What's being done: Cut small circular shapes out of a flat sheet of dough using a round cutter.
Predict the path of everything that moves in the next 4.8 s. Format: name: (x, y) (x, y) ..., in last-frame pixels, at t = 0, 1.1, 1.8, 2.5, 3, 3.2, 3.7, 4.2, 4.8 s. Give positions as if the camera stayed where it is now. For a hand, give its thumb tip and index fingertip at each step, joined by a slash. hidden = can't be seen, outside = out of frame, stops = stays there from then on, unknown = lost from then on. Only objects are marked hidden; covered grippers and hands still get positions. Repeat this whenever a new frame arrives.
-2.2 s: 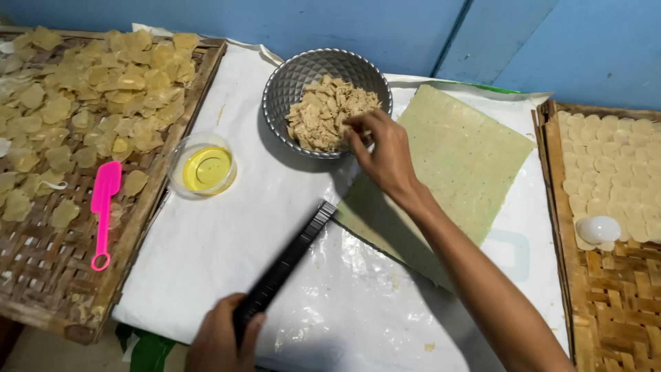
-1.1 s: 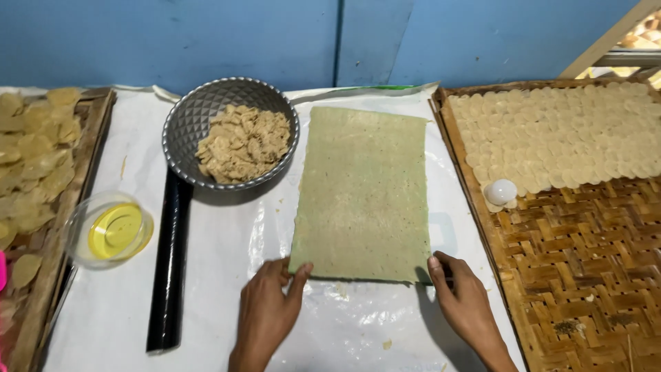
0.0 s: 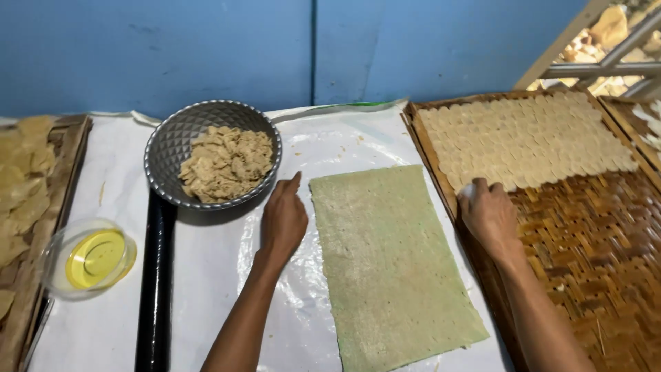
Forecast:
small white round cutter: (468, 193) (314, 209) (343, 197) (333, 201) (333, 201) (332, 200) (367, 204) (353, 197) (351, 195)
left hand: (295, 203)/(299, 176) (286, 216)/(301, 206) stops
right hand: (460, 197)/(476, 185) (308, 218)/(321, 202) (337, 206)/(348, 188) (326, 209)/(341, 200) (327, 208)/(341, 197) (324, 207)/(339, 198) (363, 212)/(369, 194) (344, 203)/(356, 195) (345, 200)/(356, 193)

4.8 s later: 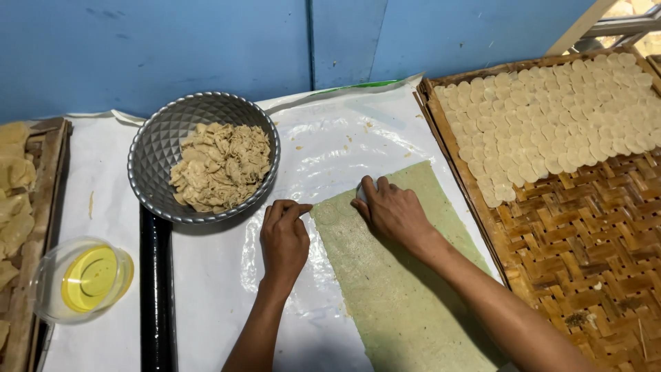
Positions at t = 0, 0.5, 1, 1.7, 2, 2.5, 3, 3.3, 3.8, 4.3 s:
small white round cutter: (364, 192) (399, 185) (384, 186) (383, 185) (419, 177) (406, 176) (403, 175) (403, 176) (432, 173) (424, 170)
right hand: (358, 199)/(369, 189) (396, 194)/(401, 173) (378, 192)/(388, 179) (378, 190)/(388, 181) (412, 182)/(422, 168) (399, 184)/(407, 170) (394, 180)/(408, 175) (398, 182)/(407, 175) (428, 182)/(435, 163) (418, 176)/(432, 169)

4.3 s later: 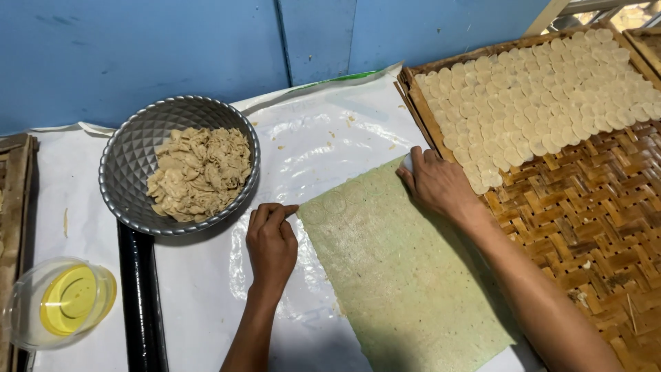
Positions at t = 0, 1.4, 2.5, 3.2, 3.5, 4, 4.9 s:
small white round cutter: (410, 163) (313, 233) (341, 226) (336, 224) (344, 218) (361, 213) (358, 214)
right hand: (403, 170)/(418, 162) (307, 241)/(323, 225) (336, 235)/(342, 213) (330, 231)/(340, 215) (338, 232)/(343, 215) (358, 222)/(363, 202) (351, 222)/(360, 209)

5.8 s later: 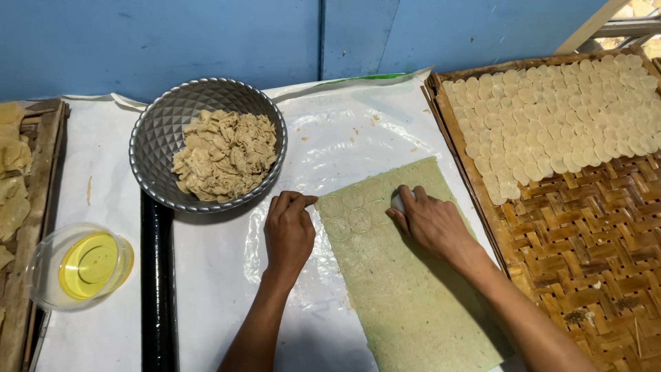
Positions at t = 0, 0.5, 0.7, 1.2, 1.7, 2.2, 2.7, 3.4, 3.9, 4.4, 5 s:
small white round cutter: (399, 204) (418, 190) (430, 195) (418, 191) (448, 183) (440, 188) (441, 188) (347, 252) (343, 250) (361, 236) (363, 238)
right hand: (395, 209)/(404, 197) (410, 203)/(416, 187) (427, 202)/(433, 186) (409, 194)/(424, 191) (439, 187)/(449, 176) (432, 191)/(444, 184) (430, 197)/(442, 188) (341, 262)/(351, 239) (338, 260)/(349, 236) (354, 246)/(362, 226) (355, 245)/(373, 231)

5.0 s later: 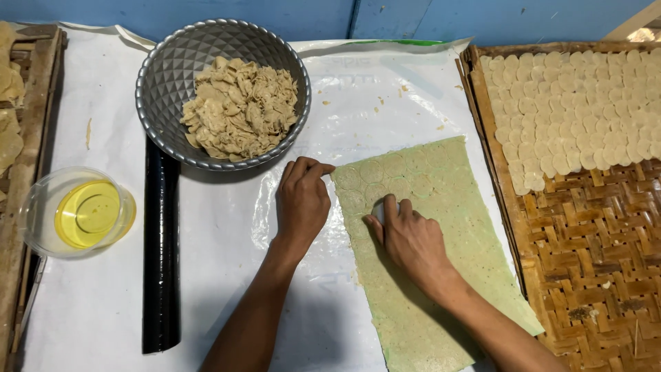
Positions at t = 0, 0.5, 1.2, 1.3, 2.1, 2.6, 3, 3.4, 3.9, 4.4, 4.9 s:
small white round cutter: (379, 214) (382, 216) (407, 211) (405, 208) (437, 208) (428, 203) (430, 203) (471, 203) (452, 198) (465, 194) (477, 195)
right hand: (370, 220)/(389, 208) (376, 226)/(382, 211) (398, 214)/(412, 203) (394, 212)/(413, 203) (435, 216)/(441, 196) (421, 208)/(434, 198) (424, 207)/(435, 197) (463, 213)/(475, 195) (445, 202)/(458, 195) (456, 201)/(464, 192) (470, 199)/(480, 193)

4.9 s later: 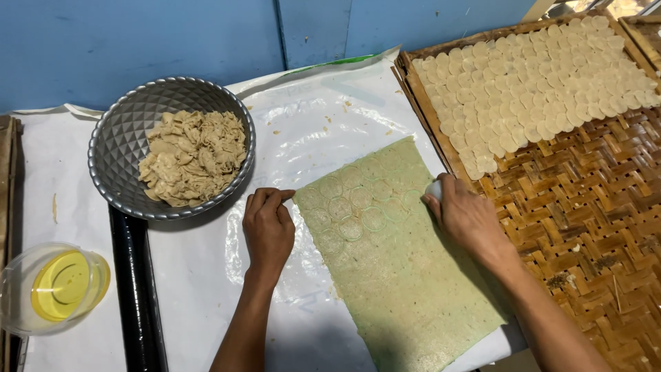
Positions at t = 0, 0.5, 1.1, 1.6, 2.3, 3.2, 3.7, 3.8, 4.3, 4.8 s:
greenish flat dough sheet: (391, 252) (391, 252) (388, 250) (391, 239) stops
small white round cutter: (435, 191) (433, 191) (481, 319) (461, 315) (348, 243) (330, 234) (359, 218) (362, 225) (351, 226) (363, 220)
left hand: (277, 208)/(294, 198) (276, 206)/(294, 196) (286, 199)/(281, 174) (291, 186)/(291, 164) (292, 169)/(299, 158) (289, 175)/(299, 162) stops
right hand: (428, 196)/(439, 189) (425, 197)/(436, 189) (478, 315)/(490, 317) (456, 315)/(468, 308) (337, 254)/(359, 228) (323, 242)/(341, 220) (352, 229)/(366, 208) (357, 235)/(366, 212) (340, 231)/(362, 216) (353, 227)/(366, 219)

